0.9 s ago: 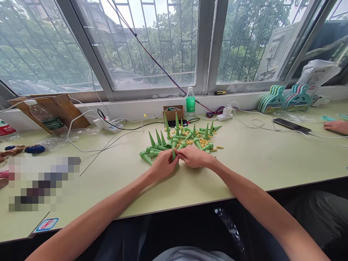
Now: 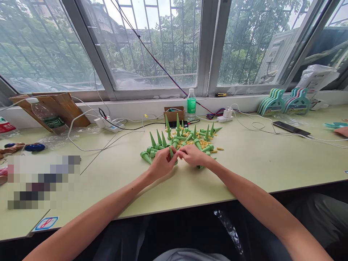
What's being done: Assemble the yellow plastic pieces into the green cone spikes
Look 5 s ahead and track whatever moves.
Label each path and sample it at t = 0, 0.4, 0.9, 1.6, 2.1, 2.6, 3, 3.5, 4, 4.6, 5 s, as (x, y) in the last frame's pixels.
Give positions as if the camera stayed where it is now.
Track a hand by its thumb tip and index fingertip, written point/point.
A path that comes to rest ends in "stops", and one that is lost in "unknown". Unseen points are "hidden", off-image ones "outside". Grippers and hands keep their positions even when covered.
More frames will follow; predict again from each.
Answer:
green cone spike: (172, 154) (172, 154) (172, 154) (173, 152) (172, 152) (176, 156) (177, 159) (182, 154) (183, 150) stops
left hand: (179, 154)/(176, 159) (178, 152)/(175, 158) (178, 152)/(176, 156) (179, 153)/(179, 153) (178, 152)/(178, 154) (181, 158)/(179, 159) (181, 159)/(180, 155) (183, 163)/(181, 169) (185, 165)/(178, 173) (180, 156)/(180, 159) (180, 161)/(184, 160)
right hand: (179, 153)/(182, 160) (178, 150)/(182, 159) (177, 148)/(184, 157) (177, 143)/(189, 151) (184, 138)/(191, 147) (176, 150)/(180, 153) (176, 151)/(183, 155) (181, 146)/(188, 150) (188, 135)/(189, 138) (189, 137)/(190, 142) (183, 143)/(189, 147)

